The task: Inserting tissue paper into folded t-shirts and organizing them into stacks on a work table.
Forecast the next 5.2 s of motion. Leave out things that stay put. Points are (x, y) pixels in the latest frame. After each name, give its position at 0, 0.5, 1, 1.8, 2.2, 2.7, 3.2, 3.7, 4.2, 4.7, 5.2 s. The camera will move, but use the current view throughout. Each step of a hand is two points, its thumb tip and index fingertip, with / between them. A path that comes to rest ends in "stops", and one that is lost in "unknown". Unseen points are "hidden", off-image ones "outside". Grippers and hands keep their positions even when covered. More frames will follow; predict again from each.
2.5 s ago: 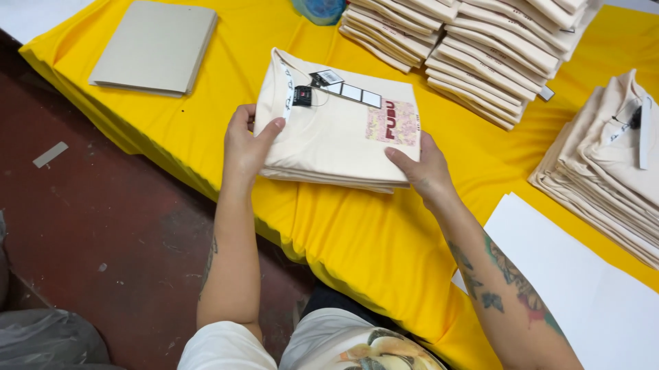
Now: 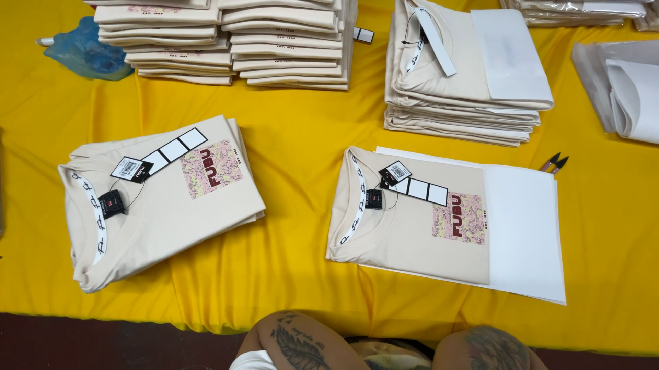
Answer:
white tissue paper sheet: (518, 231) (518, 231) (518, 231) (518, 231) (508, 230) (502, 226) (503, 225) (501, 224) (503, 224) (500, 223) (510, 222)

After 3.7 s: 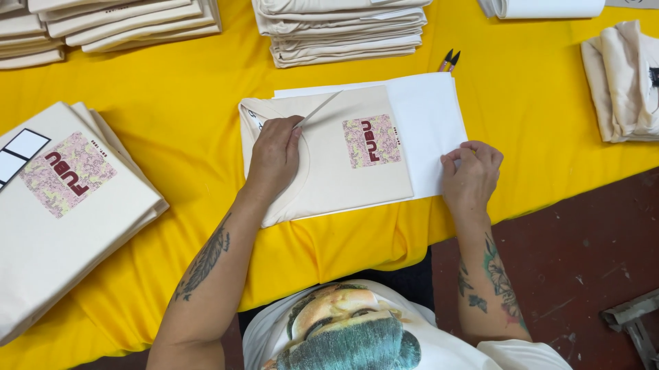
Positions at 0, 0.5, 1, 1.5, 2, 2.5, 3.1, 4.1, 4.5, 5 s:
folded cream FUBU t-shirt: (325, 154) (325, 154) (325, 154) (325, 154) (325, 154) (325, 154) (321, 153) outside outside outside
white tissue paper sheet: (424, 134) (426, 132) (424, 132) (431, 128) (366, 145) (368, 142) (364, 143) outside outside outside
left hand: (297, 127)/(303, 119) (299, 128)/(305, 121) (300, 128)/(306, 121) (298, 126)/(304, 118) (305, 130)/(314, 110) (258, 148)/(234, 125) (251, 160)/(243, 146) outside (243, 44)/(228, 20) (112, 243)/(91, 219)
right hand: (449, 159)/(452, 161) (449, 158)/(459, 150) (451, 158)/(451, 158) (459, 148)/(470, 125) (333, 172)/(341, 136) (422, 141)/(414, 127) (368, 154)/(389, 125) outside outside (242, 151)/(234, 131)

